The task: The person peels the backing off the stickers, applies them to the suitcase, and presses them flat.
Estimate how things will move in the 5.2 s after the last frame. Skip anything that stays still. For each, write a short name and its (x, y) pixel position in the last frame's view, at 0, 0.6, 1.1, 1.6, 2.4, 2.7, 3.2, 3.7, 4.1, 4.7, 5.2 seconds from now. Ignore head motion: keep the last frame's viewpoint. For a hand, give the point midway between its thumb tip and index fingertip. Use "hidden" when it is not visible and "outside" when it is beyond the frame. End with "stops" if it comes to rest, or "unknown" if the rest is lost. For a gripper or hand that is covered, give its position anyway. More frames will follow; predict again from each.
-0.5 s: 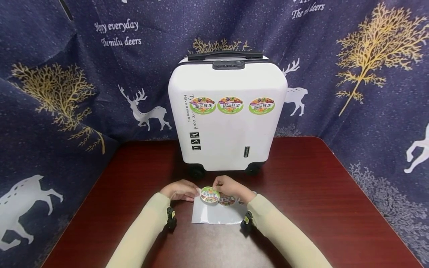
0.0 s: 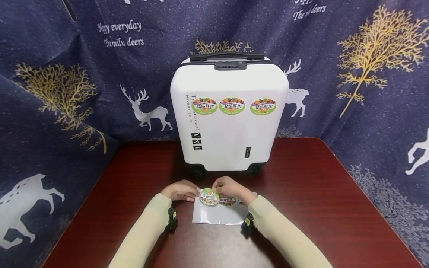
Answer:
oval green fruit sticker: (209, 197) (210, 197) (210, 195) (208, 187) (208, 164) (206, 157) (206, 150) (206, 145) (206, 140) (205, 137) (206, 136)
right hand: (212, 192) (212, 191) (211, 188) (210, 181) (210, 158) (209, 151) (208, 144) (209, 139) (208, 135) (207, 133) (208, 131)

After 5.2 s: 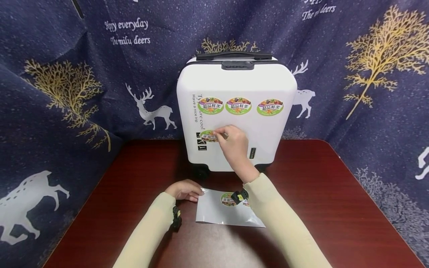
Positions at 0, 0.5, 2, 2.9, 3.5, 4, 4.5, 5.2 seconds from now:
right hand: (213, 131) (214, 130) (214, 129) (220, 135) (222, 149) (225, 166) (227, 180) (230, 194)

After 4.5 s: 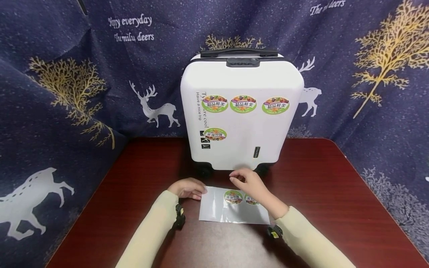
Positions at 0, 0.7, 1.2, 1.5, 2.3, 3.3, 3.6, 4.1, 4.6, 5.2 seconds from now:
left hand: (206, 193) (207, 193) (206, 193) (206, 193) (209, 192) (224, 187) (224, 189) (227, 190) stops
right hand: (231, 179) (234, 193) stops

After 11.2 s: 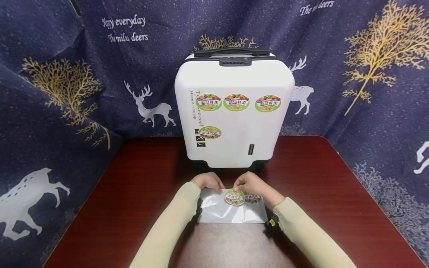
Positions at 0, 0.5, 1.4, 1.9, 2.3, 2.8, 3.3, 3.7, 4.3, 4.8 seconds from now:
oval green fruit sticker: (235, 197) (235, 194) (237, 175) (237, 159) (235, 149) (235, 140) (234, 137) (234, 136) stops
right hand: (234, 192) (234, 189) (237, 169) (236, 154) (236, 144) (236, 134) (234, 131) (233, 130) (233, 128) (232, 126)

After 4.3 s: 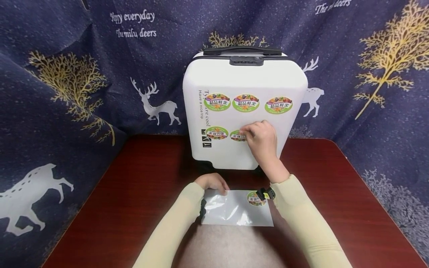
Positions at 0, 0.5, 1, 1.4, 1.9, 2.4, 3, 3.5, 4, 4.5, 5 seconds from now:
right hand: (241, 129) (240, 127) (240, 127) (241, 127) (243, 127) (247, 128) (251, 140) (252, 153) (251, 167) (250, 178) (251, 187)

